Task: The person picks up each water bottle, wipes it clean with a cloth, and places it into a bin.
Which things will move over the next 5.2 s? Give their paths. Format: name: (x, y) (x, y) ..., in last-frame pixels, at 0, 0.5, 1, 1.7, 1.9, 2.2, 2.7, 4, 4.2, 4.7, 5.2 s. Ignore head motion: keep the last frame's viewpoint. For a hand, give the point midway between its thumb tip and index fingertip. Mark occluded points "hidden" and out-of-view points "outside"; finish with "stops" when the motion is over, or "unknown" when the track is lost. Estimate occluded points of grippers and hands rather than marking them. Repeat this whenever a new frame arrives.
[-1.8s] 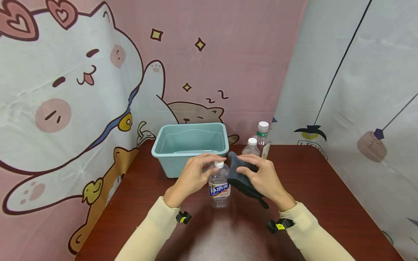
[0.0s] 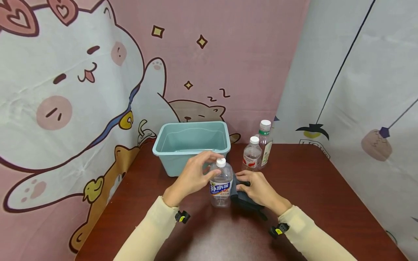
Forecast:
dark gray cloth: (244, 194) (245, 203) (245, 205) (245, 205) (246, 204) (245, 198) (242, 181) (243, 184) (245, 192) (245, 204) (246, 205)
right hand: (239, 184) (239, 193) (238, 194) (238, 192) (238, 190) (238, 183) (237, 166) (238, 171) (238, 178) (237, 193) (238, 192)

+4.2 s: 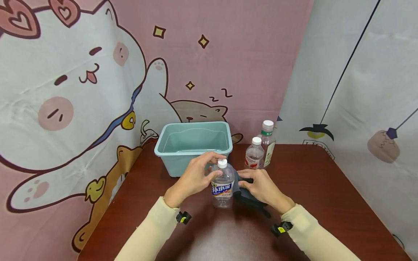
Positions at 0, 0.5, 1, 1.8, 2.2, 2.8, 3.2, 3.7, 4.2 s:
dark gray cloth: (247, 194) (247, 206) (247, 206) (248, 195) (244, 183) (241, 180) (242, 181) (244, 185) (247, 194)
right hand: (240, 179) (239, 194) (239, 193) (241, 180) (239, 169) (234, 166) (236, 167) (240, 170) (241, 178)

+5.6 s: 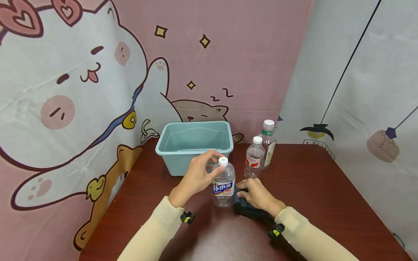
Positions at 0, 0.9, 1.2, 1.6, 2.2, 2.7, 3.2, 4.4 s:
dark gray cloth: (248, 205) (247, 196) (245, 186) (241, 180) (244, 181) (252, 179) (253, 178) (243, 182)
right hand: (240, 191) (242, 179) (241, 170) (235, 165) (239, 165) (251, 162) (252, 161) (240, 167)

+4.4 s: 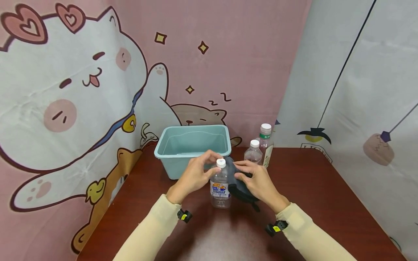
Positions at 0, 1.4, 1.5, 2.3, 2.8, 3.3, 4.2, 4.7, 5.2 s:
dark gray cloth: (240, 185) (244, 207) (244, 207) (236, 181) (238, 182) (241, 187) (244, 208) (244, 203) (240, 186)
right hand: (237, 170) (238, 191) (239, 190) (232, 164) (233, 166) (239, 174) (238, 195) (237, 187) (236, 170)

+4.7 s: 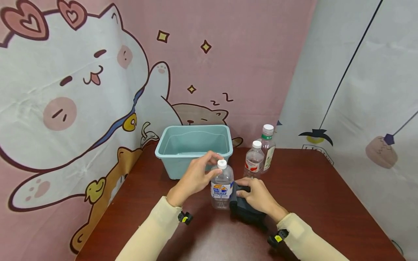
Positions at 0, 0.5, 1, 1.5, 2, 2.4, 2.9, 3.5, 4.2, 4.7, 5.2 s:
dark gray cloth: (245, 204) (242, 188) (236, 183) (237, 184) (242, 191) (245, 205) (243, 211) (244, 208) (243, 190) (236, 182) (238, 183)
right hand: (239, 188) (238, 171) (232, 167) (234, 170) (239, 179) (239, 193) (237, 199) (238, 194) (239, 174) (231, 167) (234, 167)

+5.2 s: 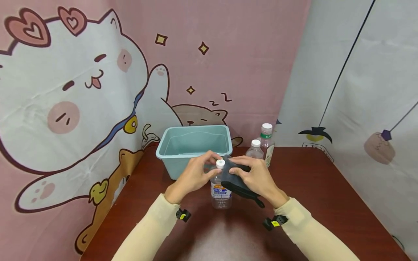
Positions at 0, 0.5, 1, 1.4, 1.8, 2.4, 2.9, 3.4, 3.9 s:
clear water bottle with blue and white label: (221, 187) (218, 179) (200, 144) (188, 123) (182, 118) (178, 129) (177, 139) (178, 139) (181, 141)
dark gray cloth: (238, 181) (247, 180) (252, 180) (249, 183) (248, 183) (250, 185) (251, 186) (254, 188) (260, 190)
left hand: (226, 166) (221, 156) (199, 120) (186, 98) (181, 96) (178, 112) (177, 127) (177, 126) (200, 118)
right hand: (234, 166) (244, 163) (252, 163) (249, 166) (247, 167) (249, 170) (250, 171) (253, 173) (259, 174)

